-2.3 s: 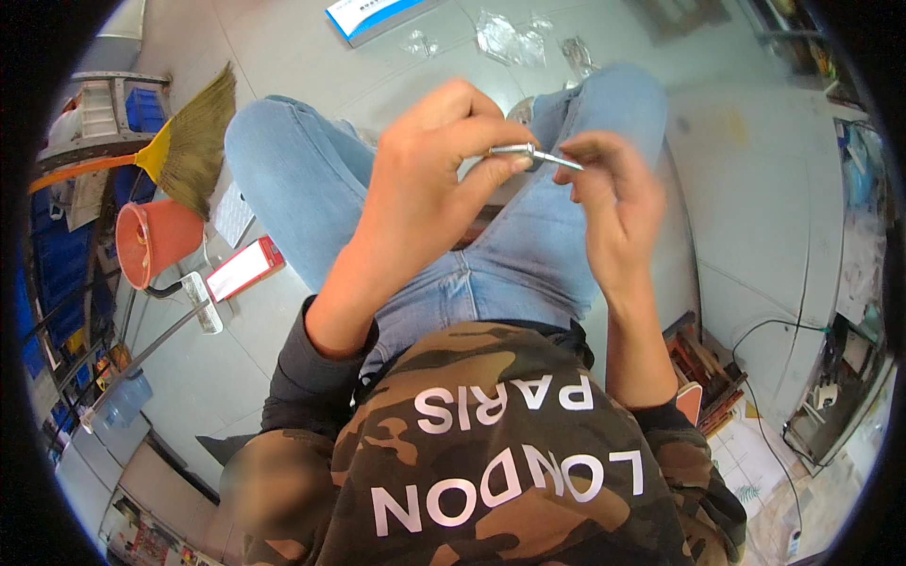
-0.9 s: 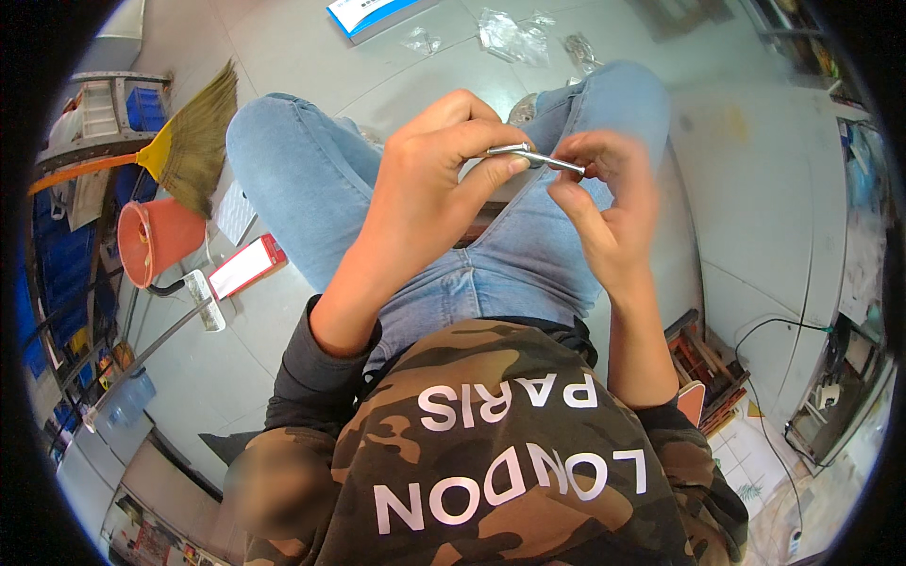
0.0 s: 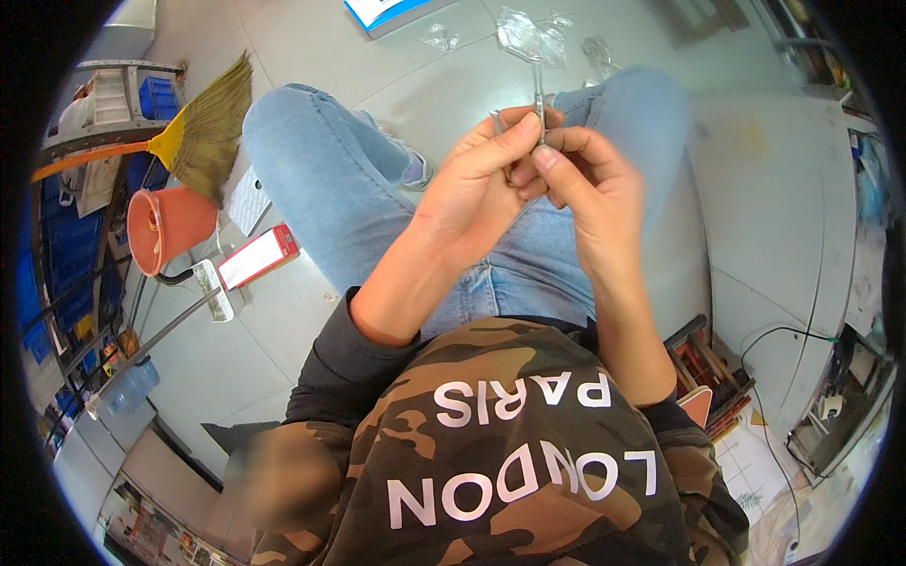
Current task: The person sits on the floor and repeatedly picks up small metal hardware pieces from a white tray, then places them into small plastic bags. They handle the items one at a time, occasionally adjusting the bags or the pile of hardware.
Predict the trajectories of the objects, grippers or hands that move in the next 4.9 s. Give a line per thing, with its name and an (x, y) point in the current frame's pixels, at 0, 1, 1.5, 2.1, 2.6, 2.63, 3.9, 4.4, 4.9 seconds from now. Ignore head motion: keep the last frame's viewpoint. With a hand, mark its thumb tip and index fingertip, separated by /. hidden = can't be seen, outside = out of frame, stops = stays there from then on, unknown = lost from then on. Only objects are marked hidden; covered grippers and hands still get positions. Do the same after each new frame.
pair of long silver screws with sleeves: (538, 110) (527, 117) (516, 123) (518, 136) (566, 133) (569, 133) (617, 86) (590, 85) (575, 61)
small clear plastic bag: hidden hidden hidden hidden hidden hidden hidden (546, 54) (509, 57)
left hand: (522, 116)/(552, 119) (544, 138)/(539, 120) (476, 90)/(540, 87) (533, 119)/(536, 88) (564, 149)/(555, 103) (561, 146)/(557, 109) (542, 68)/(544, 60) (548, 55)/(546, 51) (511, 63)/(508, 70)
right hand: (538, 152)/(532, 141) (573, 146)/(548, 152) (547, 147)/(541, 151) (575, 111)/(561, 105) (587, 106)/(565, 107) (591, 105)/(570, 106) (626, 76)/(620, 79) (598, 86)/(590, 89) (581, 57)/(568, 59)

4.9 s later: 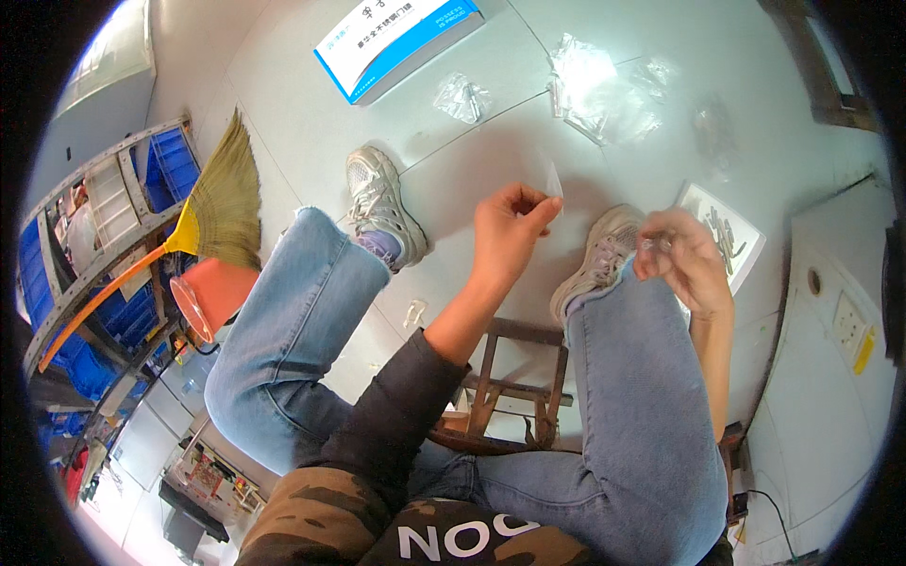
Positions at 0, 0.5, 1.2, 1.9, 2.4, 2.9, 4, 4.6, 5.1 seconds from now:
pair of long silver screws with sleeves: (655, 243) (613, 257) (620, 226) (642, 221) (644, 212) (627, 224) hidden (541, 191) (418, 125)
small clear plastic bag: (552, 181) (583, 217) (609, 201) (629, 210) (644, 207) (629, 214) (636, 231) (546, 183) (426, 113)
left hand: (553, 199)/(547, 208) (585, 212)/(576, 209) (599, 196)/(599, 191) (627, 208)/(624, 204) (628, 205)/(625, 200) (625, 204)/(623, 198) (630, 226)/(638, 210) (523, 176)/(518, 171) (391, 108)/(381, 99)
right hand: (670, 239)/(647, 232) (598, 213)/(598, 215) (630, 211)/(621, 212) (646, 219)/(654, 206) (681, 226)/(691, 209) (640, 231)/(650, 208) (650, 230)/(655, 223) (617, 199)/(620, 179) (693, 221)/(695, 209)

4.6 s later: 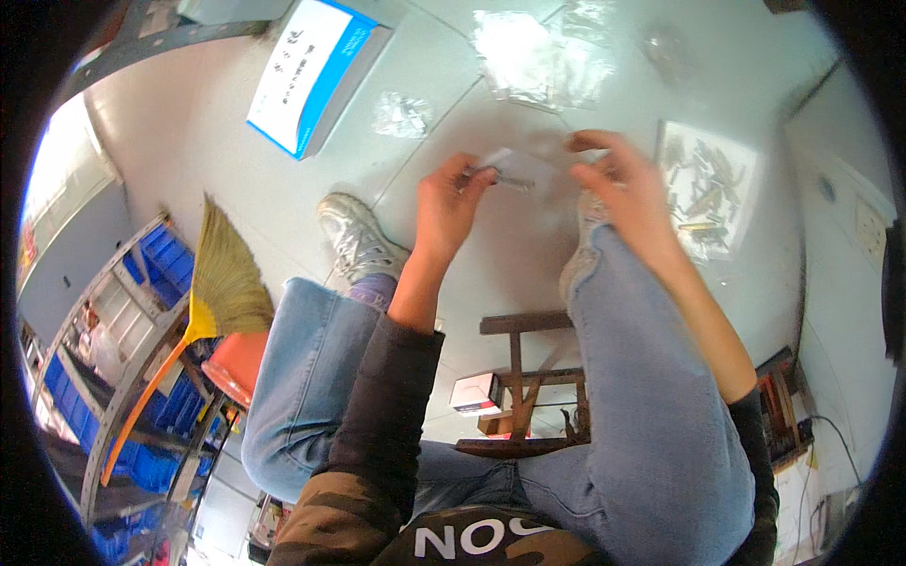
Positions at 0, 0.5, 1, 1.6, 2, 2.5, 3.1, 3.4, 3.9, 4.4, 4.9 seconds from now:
pair of long silver screws with sleeves: (512, 181) (375, 152) stops
small clear plastic bag: (515, 171) (378, 138) stops
clear plastic zip bag: hidden hidden hidden (620, 146) (578, 190) (538, 166) (535, 124) stops
bunch of short metal pins: hidden hidden hidden hidden hidden hidden hidden (691, 145) (708, 170) (735, 215) (739, 213)
left hand: (482, 177)/(477, 173) (339, 149)/(328, 143) (455, 126)/(442, 110) (599, 147)/(587, 146) (546, 190)/(542, 175) (511, 180)/(509, 173) (494, 135)/(474, 119) (508, 149)/(484, 123) (658, 169)/(651, 150) (729, 194)/(729, 198) (732, 190)/(737, 202)
right hand: (584, 174)/(581, 150) (678, 167)/(677, 151) (673, 185)/(673, 167) (646, 178)/(644, 164) (608, 195)/(607, 189) (694, 203)/(700, 200) (705, 166)/(709, 163) (690, 146)/(701, 143) (701, 175)/(711, 173) (752, 223)/(742, 202) (767, 227)/(755, 223)

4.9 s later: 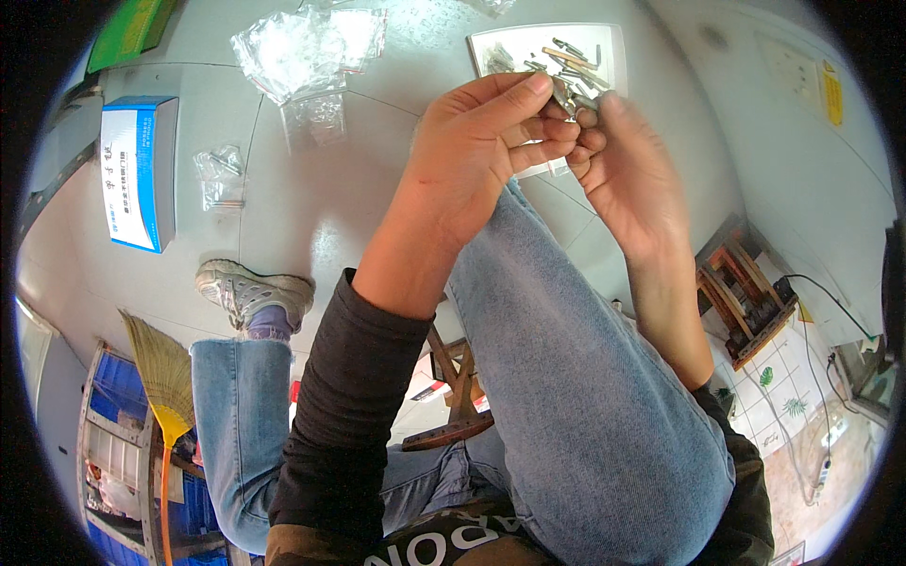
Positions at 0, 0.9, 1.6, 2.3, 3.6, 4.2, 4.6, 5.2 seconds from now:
bunch of short metal pins: (565, 99) (544, 86) (571, 101) (514, 93) (400, 179) (388, 157) (385, 147) (390, 149)
left hand: (533, 75)/(556, 87) (509, 75)/(536, 79) (559, 95)/(561, 86) (519, 95)/(523, 82) (404, 177)/(414, 166) (386, 156)/(398, 140) (386, 150)/(398, 135) (393, 150)/(404, 138)
right hand: (619, 100)/(598, 102) (627, 76)/(618, 75) (609, 67)/(614, 65) (585, 58)/(582, 54) (560, 153)/(561, 155) (508, 143)/(518, 141) (514, 145)/(520, 139) (521, 132)/(524, 121)

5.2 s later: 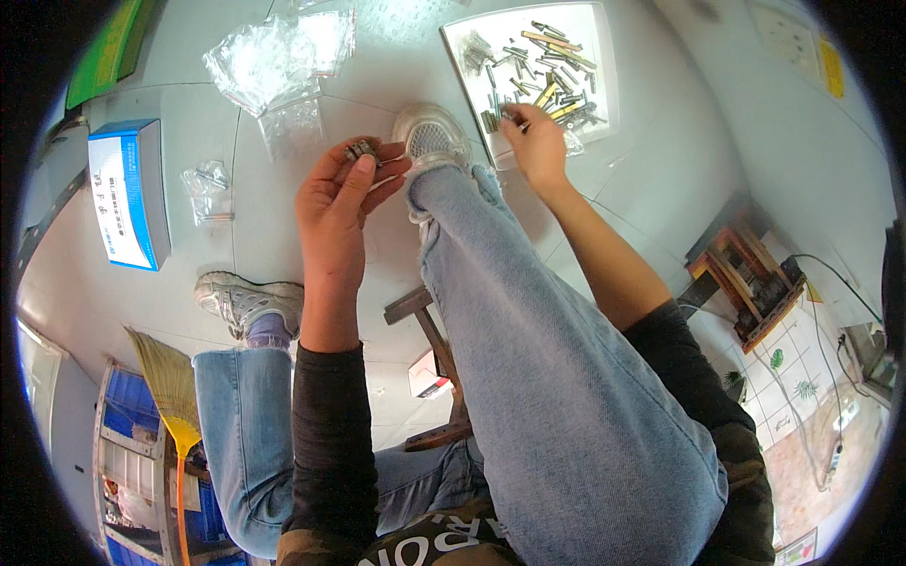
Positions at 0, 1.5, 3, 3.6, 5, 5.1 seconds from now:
bunch of short metal pins: (362, 153) hidden (390, 129) (390, 130) (462, 140) (457, 147)
right hand: (507, 121)/(509, 109) (540, 81)/(544, 75) (553, 66)/(559, 58) (559, 55)/(568, 43) (509, 154)/(501, 136) (500, 159)/(492, 138)

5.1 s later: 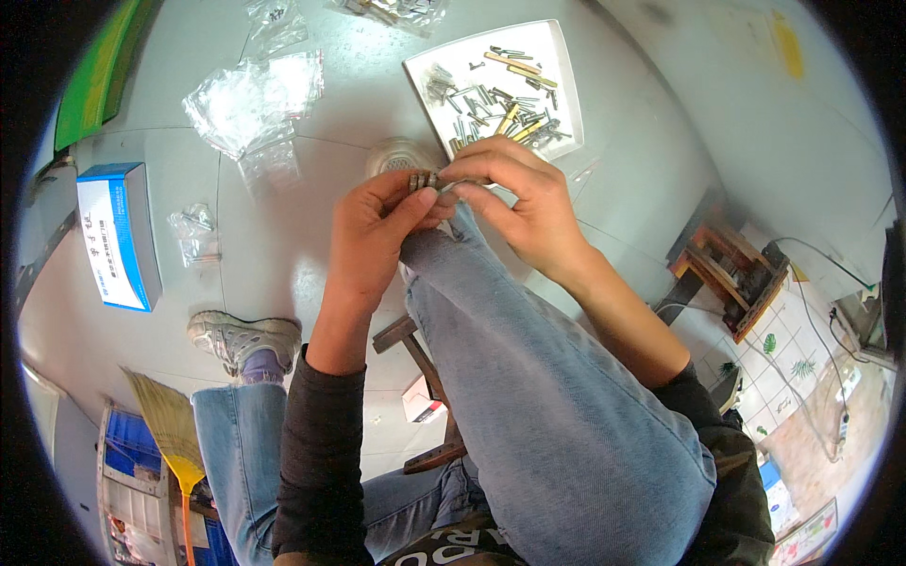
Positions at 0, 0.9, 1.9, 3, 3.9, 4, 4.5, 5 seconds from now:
bunch of short metal pins: (423, 181) (397, 183) (440, 128) (402, 188) (381, 140) (368, 136) (364, 147) (358, 182)
slim silver metal pin: hidden (499, 53) (494, 121) (421, 201) hidden hidden hidden hidden
short square metal bar: hidden hidden hidden hidden (538, 86) (543, 72) (548, 97) (499, 156)
left hand: (426, 188)/(434, 177) (399, 183)/(414, 178) (448, 129)/(461, 120) (409, 184)/(419, 173) (383, 135)/(405, 128) (371, 132)/(392, 124) (363, 139)/(381, 126) (345, 164)/(360, 148)
right hand: (463, 189)/(454, 170) (510, 54)/(514, 46) (498, 133)/(495, 107) (442, 193)/(448, 180) (535, 103)/(543, 68) (556, 92)/(547, 50) (559, 106)/(544, 99) (500, 164)/(505, 149)

